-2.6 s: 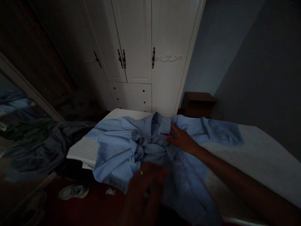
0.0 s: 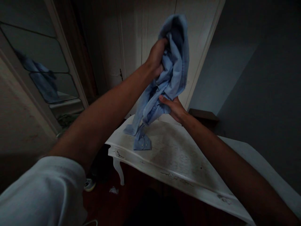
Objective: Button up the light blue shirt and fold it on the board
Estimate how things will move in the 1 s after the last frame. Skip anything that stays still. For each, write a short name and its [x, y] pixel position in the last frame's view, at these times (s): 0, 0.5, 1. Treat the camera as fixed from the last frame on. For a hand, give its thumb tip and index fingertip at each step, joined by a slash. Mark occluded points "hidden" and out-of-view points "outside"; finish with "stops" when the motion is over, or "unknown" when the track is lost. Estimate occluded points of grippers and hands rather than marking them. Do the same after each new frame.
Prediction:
light blue button-up shirt: [165, 82] [147, 134] [137, 130]
right hand: [159, 97]/[163, 87] [154, 133]/[156, 123] [133, 143]/[140, 125]

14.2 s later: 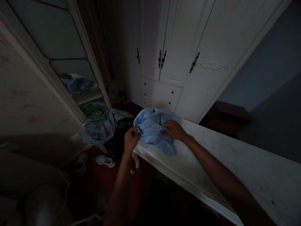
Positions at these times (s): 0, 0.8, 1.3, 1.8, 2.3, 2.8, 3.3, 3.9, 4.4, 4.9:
light blue button-up shirt: [154, 129] [213, 153] [207, 152] [204, 151] [202, 150] [211, 151] [222, 154] [254, 171] outside hidden
left hand: [141, 132]/[139, 127] [173, 144]/[173, 128] [182, 131]/[184, 127] [188, 138]/[176, 125] [195, 169]/[198, 151] [201, 137]/[198, 138] [282, 206]/[281, 190] [236, 175]/[242, 152] [233, 135]/[243, 129] unknown

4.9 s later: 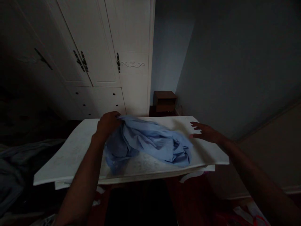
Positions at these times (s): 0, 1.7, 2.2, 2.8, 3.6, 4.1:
light blue button-up shirt: hidden [142, 142] [144, 142] [149, 148] stops
right hand: [190, 136]/[189, 124] [200, 69]/[207, 73] [170, 84]/[173, 87] [171, 133]/[168, 125] [179, 133]/[176, 128] [162, 118]/[163, 120]

